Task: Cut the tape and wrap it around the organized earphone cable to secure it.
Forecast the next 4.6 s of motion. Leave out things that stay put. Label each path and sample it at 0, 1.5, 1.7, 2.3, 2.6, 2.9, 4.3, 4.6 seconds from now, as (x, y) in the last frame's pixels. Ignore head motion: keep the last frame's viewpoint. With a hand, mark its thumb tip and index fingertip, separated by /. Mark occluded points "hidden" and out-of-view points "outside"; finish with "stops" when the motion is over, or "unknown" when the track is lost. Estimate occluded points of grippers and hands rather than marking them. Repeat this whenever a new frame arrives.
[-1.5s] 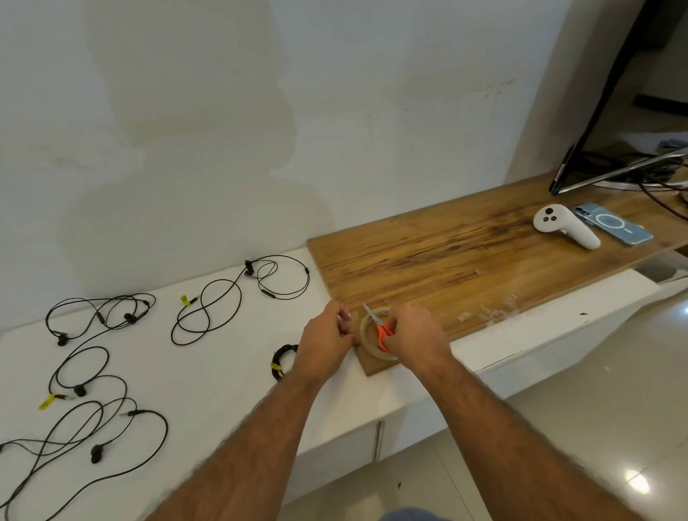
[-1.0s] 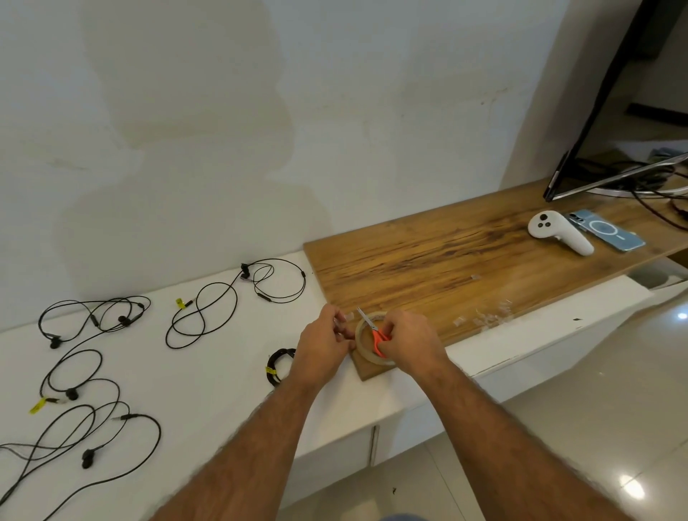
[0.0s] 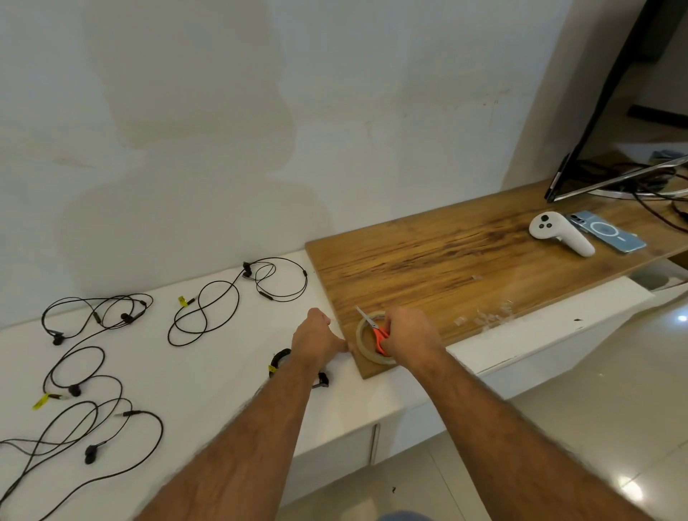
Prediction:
small piece of clear tape: hidden (286, 341) hidden hidden hidden hidden (112, 177) (81, 163)
left hand: (354, 347)/(328, 325) (280, 341)/(283, 348) (272, 363)/(274, 361) (292, 376)/(296, 366) (290, 366)/(291, 365) (276, 344)/(278, 353) (113, 166)/(122, 234) (129, 189)/(122, 204)
right hand: (383, 338)/(386, 331) (293, 336)/(292, 337) (313, 339)/(309, 340) (310, 348)/(309, 348) (309, 354)/(307, 350) (297, 347)/(295, 342) (130, 193)/(125, 178) (113, 166)/(91, 149)

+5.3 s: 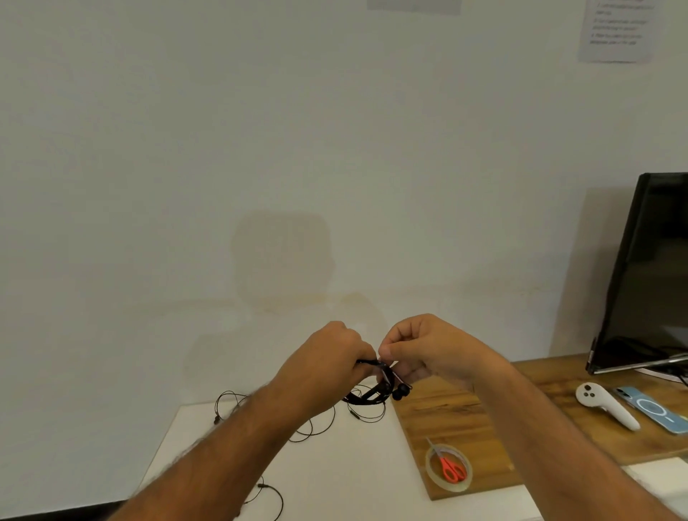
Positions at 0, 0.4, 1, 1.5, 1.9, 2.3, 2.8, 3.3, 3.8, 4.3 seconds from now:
black earphones with yellow tag: (373, 385) (372, 384) (368, 386) (366, 393) (368, 394) (364, 392) (360, 393) (354, 391) (354, 395) (360, 413)
small piece of clear tape: (382, 364) (375, 362) (369, 363) (371, 368) (373, 369) (370, 363) (367, 365) (361, 362) (359, 367) (363, 387)
left hand: (389, 357)/(376, 363) (379, 376)/(367, 378) (380, 359)/(366, 357) (378, 372)/(380, 367) (371, 368)/(372, 376) (369, 364)/(364, 376) (363, 360)/(364, 374) (358, 359)/(350, 376) (352, 364)/(356, 375) (360, 388)/(365, 396)
right hand: (380, 354)/(380, 357) (375, 363)/(375, 365) (367, 354)/(378, 371) (369, 379)/(373, 378) (374, 383)/(375, 380) (368, 372)/(371, 370) (365, 373)/(367, 373) (358, 369)/(357, 371) (357, 366)/(357, 372) (366, 398)/(360, 384)

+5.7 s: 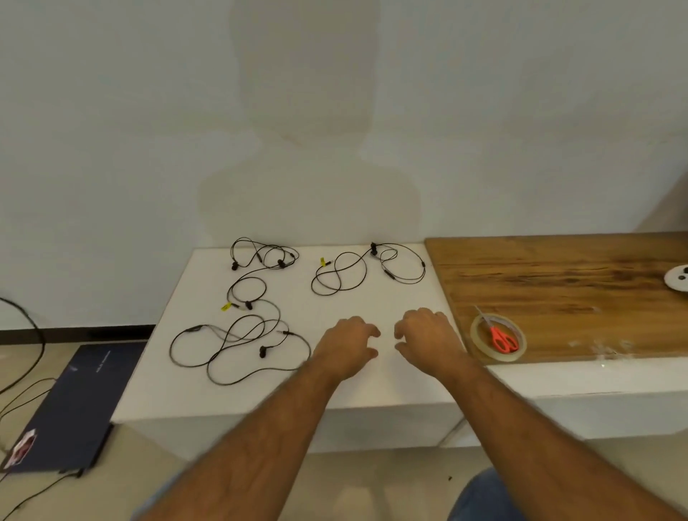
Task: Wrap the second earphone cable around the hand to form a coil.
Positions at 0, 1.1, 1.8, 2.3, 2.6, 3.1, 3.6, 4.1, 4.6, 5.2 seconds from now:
black earphones without tag: (239, 347) (291, 345) (266, 112) (301, 5) outside outside outside hidden hidden hidden
left hand: (376, 347)/(377, 327) (280, 360)/(275, 367) (274, 144)/(270, 162) (235, 71)/(236, 100) outside outside/(300, 17) outside unknown
right hand: (395, 336)/(394, 331) (356, 297)/(357, 294) (335, 82)/(339, 96) outside outside outside outside unknown

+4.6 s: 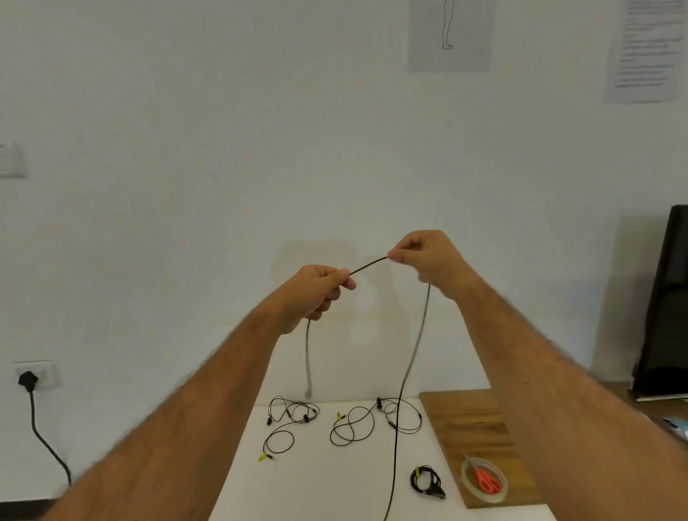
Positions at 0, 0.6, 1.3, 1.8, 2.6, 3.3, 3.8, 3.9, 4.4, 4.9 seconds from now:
black earphones without tag: (371, 264) (370, 270) (336, 296) (340, 289) (366, 253) (345, 279) (357, 261) (359, 270) (343, 266) (349, 276)
left hand: (347, 268)/(353, 288) (338, 285)/(348, 300) (326, 227)/(341, 218) (320, 241)/(331, 254) (352, 243)/(367, 257) (326, 253)/(338, 252) (345, 253)/(365, 274) (352, 252)/(373, 277) (335, 232)/(351, 234) (341, 263)/(355, 271)
right hand: (389, 257)/(397, 260) (392, 256)/(397, 265) (340, 308)/(337, 324) (347, 291)/(351, 305) (374, 249)/(373, 262) (351, 282)/(352, 295) (368, 243)/(363, 253) (373, 237)/(369, 244) (354, 299)/(345, 315) (356, 270)/(358, 286)

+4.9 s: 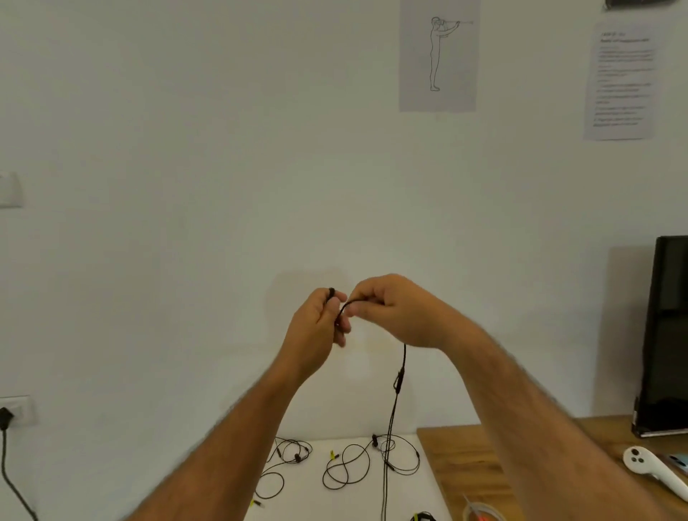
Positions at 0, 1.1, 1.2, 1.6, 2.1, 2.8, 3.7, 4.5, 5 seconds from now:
black earphones without tag: (340, 310) (327, 316) (339, 322) (358, 327) (360, 314) (340, 324) (368, 316) (342, 348) (342, 369)
left hand: (332, 297)/(347, 305) (319, 286)/(333, 282) (329, 294)/(342, 296) (350, 290)/(377, 333) (358, 290)/(377, 313) (328, 285)/(358, 308) (350, 286)/(356, 307) (329, 320)/(346, 336) (327, 350)/(345, 364)
right hand: (347, 305)/(349, 321) (343, 348)/(339, 352) (348, 345)/(342, 349) (368, 294)/(365, 302) (375, 306)/(371, 321) (356, 339)/(356, 353) (367, 306)/(353, 316) (347, 341)/(338, 348) (347, 370)/(338, 373)

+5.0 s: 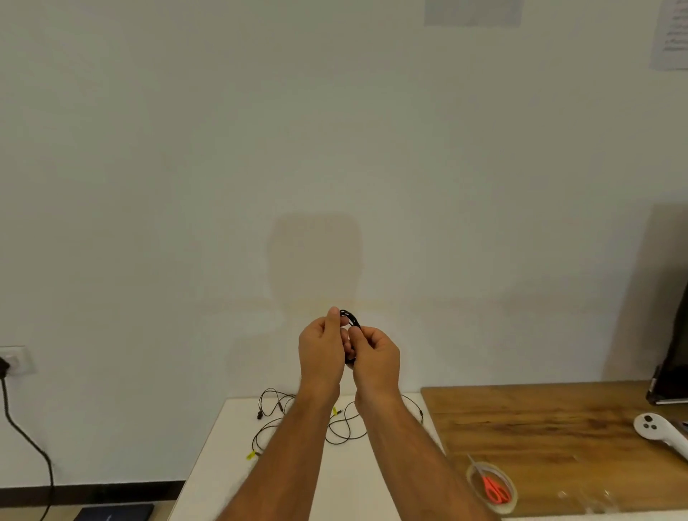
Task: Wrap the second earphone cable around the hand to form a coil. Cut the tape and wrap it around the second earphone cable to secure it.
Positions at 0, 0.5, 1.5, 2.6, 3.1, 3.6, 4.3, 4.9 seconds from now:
black earphones without tag: (348, 331) (344, 392) (337, 499) (341, 505) (343, 504) (329, 502) stops
left hand: (331, 310)/(351, 326) (326, 374)/(334, 390) (331, 485)/(323, 488) (332, 485)/(323, 495) (328, 468)/(320, 478) (386, 477)/(382, 472) (457, 481)/(468, 483) (459, 483)/(462, 485)
right hand: (353, 332)/(344, 335) (349, 392)/(342, 396) (348, 482)/(350, 491) (365, 501)/(360, 510) (362, 489)/(364, 501) (431, 482)/(425, 484) (491, 488)/(491, 487) (488, 491)/(490, 485)

